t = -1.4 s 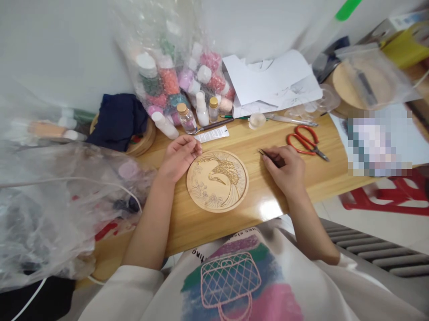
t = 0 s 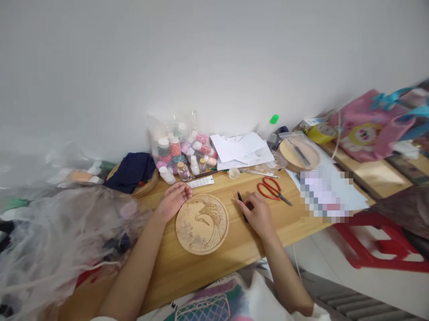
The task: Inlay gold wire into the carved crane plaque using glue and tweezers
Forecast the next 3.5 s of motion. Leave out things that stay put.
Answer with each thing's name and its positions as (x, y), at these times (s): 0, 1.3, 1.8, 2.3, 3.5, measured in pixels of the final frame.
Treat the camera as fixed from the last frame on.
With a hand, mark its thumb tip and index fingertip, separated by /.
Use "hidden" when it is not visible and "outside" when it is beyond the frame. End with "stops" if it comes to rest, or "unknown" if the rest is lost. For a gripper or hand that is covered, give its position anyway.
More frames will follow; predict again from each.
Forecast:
black metal tweezers: (241, 203) hidden (228, 201) (221, 198) (225, 201)
left hand: (187, 188)/(186, 190) (184, 182)/(190, 184) (195, 196)/(195, 198) (196, 194)/(200, 195) (196, 192)/(197, 194)

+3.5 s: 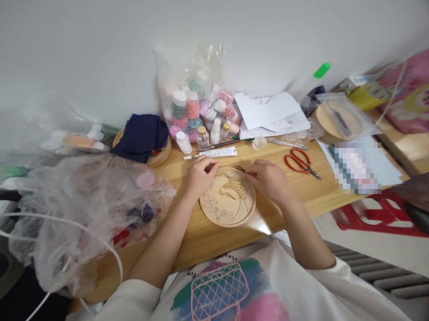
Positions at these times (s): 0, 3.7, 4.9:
black metal tweezers: (249, 173) hidden (260, 178)
left hand: (217, 164)/(219, 166) (217, 161)/(216, 165) (210, 161)/(210, 162)
right hand: (245, 173)/(245, 177) (233, 148)/(236, 151) (230, 158)/(232, 164)

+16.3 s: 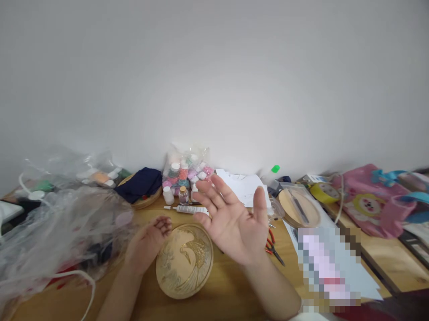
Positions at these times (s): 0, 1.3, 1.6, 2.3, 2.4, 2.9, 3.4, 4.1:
left hand: (159, 217)/(160, 217) (165, 215)/(158, 222) (164, 216)/(158, 222) (182, 202)/(199, 191) (192, 202)/(210, 188) (234, 205)/(244, 205) (212, 214)/(212, 217) (220, 238)/(222, 242)
right hand: (262, 182)/(215, 176) (287, 187)/(237, 173) (288, 193)/(237, 173) (291, 209)/(235, 185) (293, 214)/(235, 191) (295, 227)/(234, 208) (288, 195)/(277, 189) (307, 202)/(303, 205)

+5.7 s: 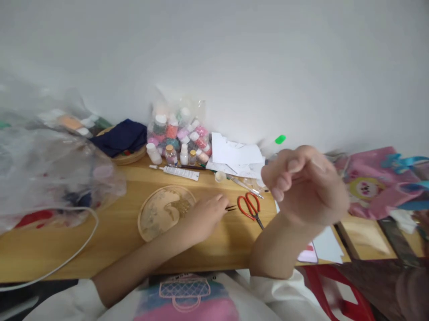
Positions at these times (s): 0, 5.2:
left hand: (221, 207)/(224, 210) (256, 177)/(286, 178)
right hand: (315, 158)/(298, 176) (309, 144)/(242, 190)

